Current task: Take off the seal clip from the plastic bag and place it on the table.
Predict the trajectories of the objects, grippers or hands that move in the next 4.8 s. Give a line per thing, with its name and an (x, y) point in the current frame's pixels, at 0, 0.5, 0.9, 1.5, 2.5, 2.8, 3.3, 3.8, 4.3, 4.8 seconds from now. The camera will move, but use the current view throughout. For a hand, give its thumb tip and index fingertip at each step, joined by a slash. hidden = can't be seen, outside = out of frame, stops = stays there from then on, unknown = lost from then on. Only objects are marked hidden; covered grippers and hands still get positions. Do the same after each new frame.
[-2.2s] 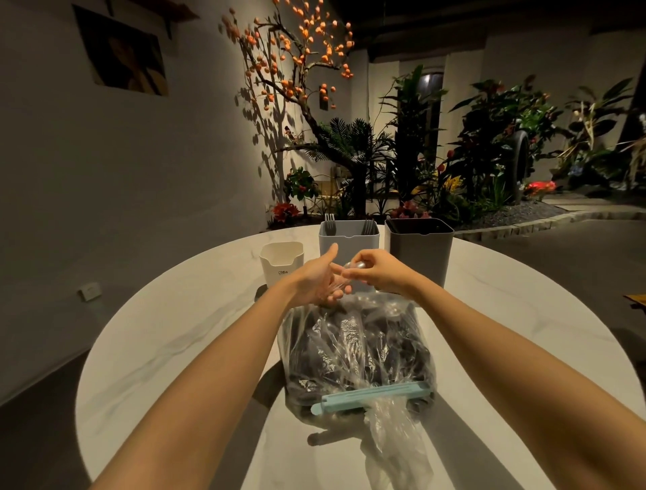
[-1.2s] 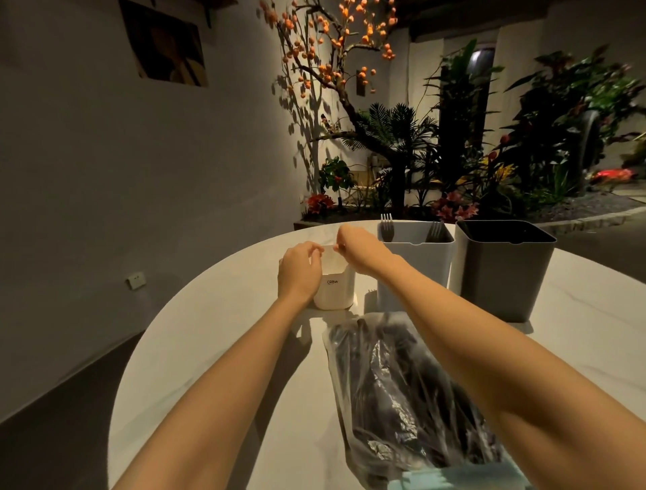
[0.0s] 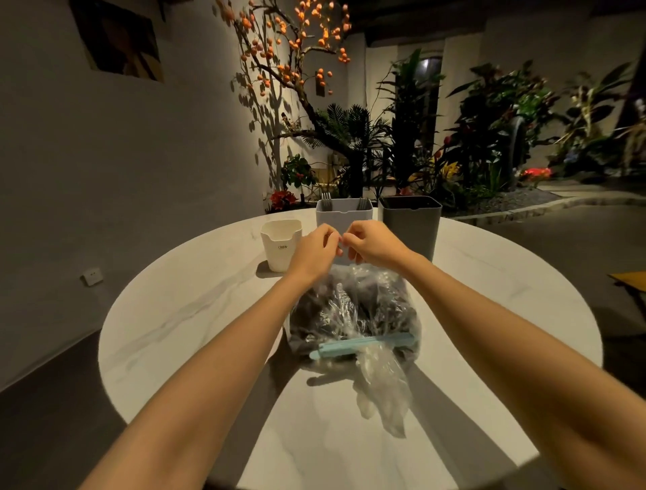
light blue seal clip: (361, 345) (361, 345) (361, 345) (341, 339) (339, 322) (338, 323) (335, 329) (364, 300) (416, 255) (414, 230)
left hand: (335, 232)/(341, 242) (342, 277)/(352, 293) (335, 306)/(345, 310) (341, 345)/(333, 323) (317, 302)/(326, 320) (314, 299)/(329, 313) (302, 293)/(315, 299) (327, 285)/(347, 300) (390, 296)/(393, 302) (414, 304)/(409, 305)
right hand: (345, 234)/(345, 245) (360, 287)/(357, 295) (357, 320)/(358, 316) (335, 351)/(339, 326) (338, 321)/(348, 318) (337, 321)/(348, 318) (357, 322)/(348, 313) (374, 303)/(368, 294) (413, 247)/(405, 247) (415, 225)/(410, 225)

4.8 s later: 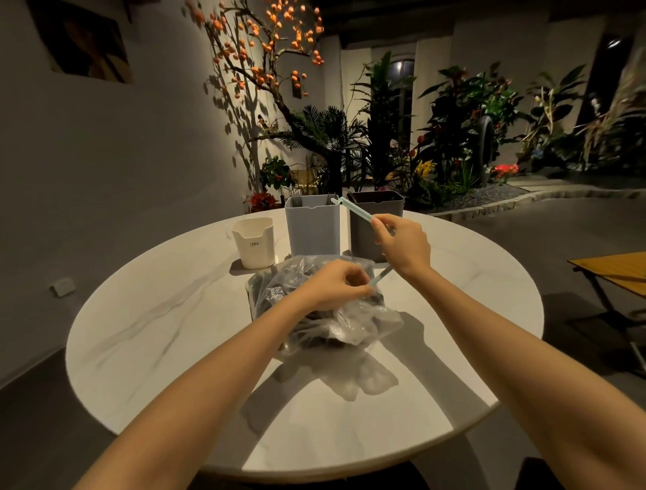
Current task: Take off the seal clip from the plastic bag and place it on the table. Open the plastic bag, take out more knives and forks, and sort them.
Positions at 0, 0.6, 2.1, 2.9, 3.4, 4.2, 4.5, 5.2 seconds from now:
light blue seal clip: (371, 219) (346, 228) (251, 262) (214, 296) (212, 306) stops
left hand: (374, 289)/(370, 291) (343, 227)/(336, 227) (245, 245)/(244, 239) (215, 293)/(215, 288) (262, 266)/(270, 264) (314, 310)/(304, 305) (285, 283)/(282, 283) (315, 322)/(313, 297)
right hand: (374, 215)/(370, 216) (362, 229)/(354, 236) (295, 247)/(288, 260) (293, 260)/(294, 270) (299, 271)/(299, 275) (333, 305)/(337, 295) (349, 278)/(355, 289) (347, 280)/(341, 285)

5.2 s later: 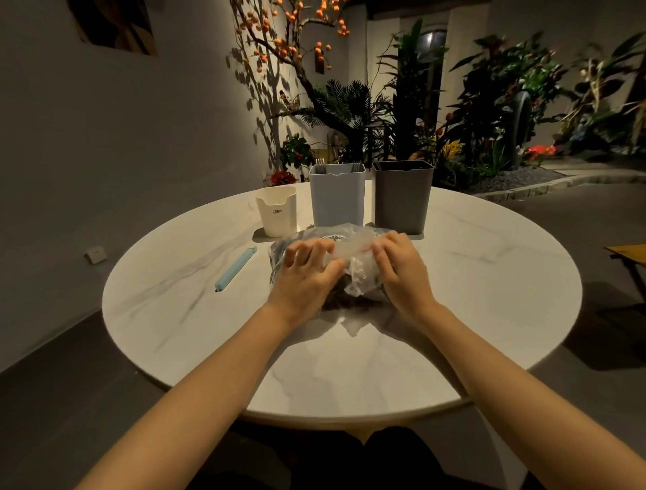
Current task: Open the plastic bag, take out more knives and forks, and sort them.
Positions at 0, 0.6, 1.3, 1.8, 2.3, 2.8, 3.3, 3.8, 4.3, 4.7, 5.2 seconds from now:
left hand: (337, 287)/(336, 261) (338, 269)/(352, 232) (341, 265)/(322, 288) (316, 294)/(321, 224) (331, 284)/(325, 235) (327, 229)/(320, 207) (340, 253)/(341, 243) (338, 264)/(342, 244) (357, 271)/(339, 247) (347, 260)/(336, 245) (343, 249)/(348, 249)
right hand: (373, 244)/(365, 250) (389, 229)/(392, 209) (358, 278)/(370, 283) (375, 284)/(383, 234) (380, 250)/(370, 249) (371, 221)/(357, 220) (364, 246)/(353, 234) (358, 238)/(363, 260) (352, 247)/(353, 256) (337, 249)/(353, 259) (367, 250)/(367, 256)

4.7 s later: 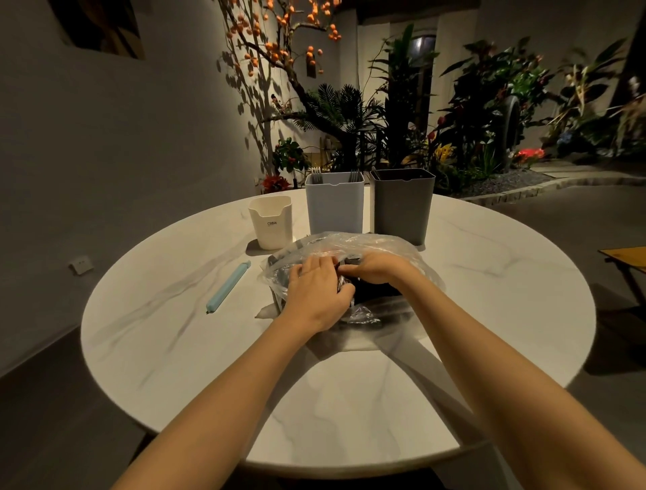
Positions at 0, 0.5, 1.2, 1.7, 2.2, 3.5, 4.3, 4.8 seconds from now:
bunch of dark knives and forks: hidden (375, 266) (385, 268) (388, 274) (386, 270) (398, 270) (401, 269) (398, 256)
left hand: (348, 278)/(336, 261) (344, 267)/(350, 266) (350, 263)/(352, 251) (358, 262)/(366, 248) (351, 253)/(362, 228) (347, 253)/(352, 250) (340, 247)/(342, 241) (353, 244)/(353, 228)
right hand: (337, 265)/(353, 274) (369, 265)/(369, 272) (378, 265)/(376, 271) (379, 271)/(368, 277) (369, 265)/(372, 270) (394, 270)/(391, 275) (399, 276)/(395, 273) (388, 263)/(390, 266)

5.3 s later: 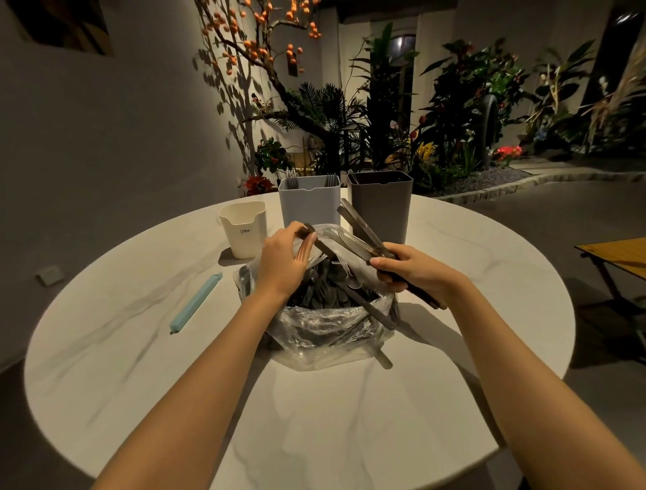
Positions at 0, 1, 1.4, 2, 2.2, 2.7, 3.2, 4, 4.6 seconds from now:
bunch of dark knives and forks: (373, 259) (339, 242) (339, 244) (335, 239) (332, 239) (317, 245) (318, 238) (301, 235) (304, 237)
left hand: (314, 233)/(311, 233) (336, 217)/(339, 230) (325, 214)/(326, 229) (323, 219)/(335, 226) (319, 217)/(331, 224) (316, 216)/(319, 228) (313, 195)/(341, 213) (313, 209)/(319, 218) (316, 216)/(312, 228)
right hand: (368, 262)/(373, 268) (335, 230)/(328, 242) (342, 237)/(330, 245) (346, 232)/(335, 238) (347, 233)/(340, 240) (351, 230)/(344, 241) (345, 235)/(333, 249) (350, 239)/(334, 252) (345, 251)/(337, 269)

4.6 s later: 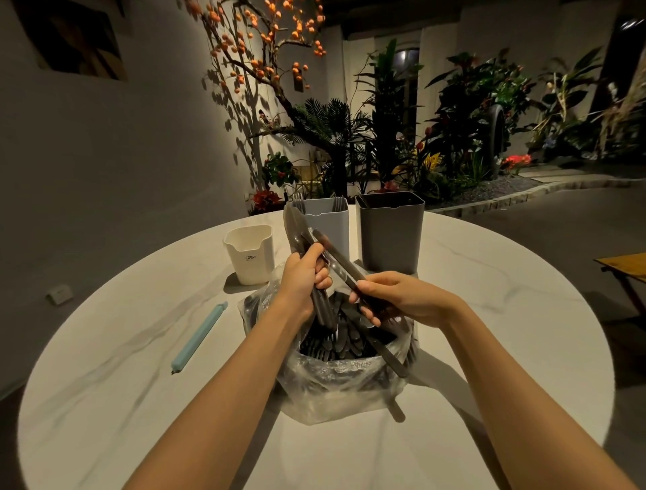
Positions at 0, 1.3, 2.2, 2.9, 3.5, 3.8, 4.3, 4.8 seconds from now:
bunch of dark knives and forks: (312, 268) (339, 291) (346, 282) (348, 285) (343, 288) (340, 287) (352, 294) (355, 294)
dark plastic knife: hidden hidden (373, 268) (372, 272) (380, 279) (377, 276) (379, 285) (375, 282)
left hand: (324, 245)/(320, 259) (358, 264)/(366, 283) (369, 273)/(369, 285) (364, 257)/(370, 285) (361, 273)/(373, 284) (359, 275)/(370, 283) (366, 286)/(376, 287) (355, 264)/(373, 279)
right hand: (356, 284)/(347, 303) (359, 285)/(360, 267) (358, 255)/(348, 270) (359, 257)/(354, 274) (377, 259)/(363, 269) (366, 254)/(352, 262) (354, 261)/(349, 270) (359, 255)/(346, 256)

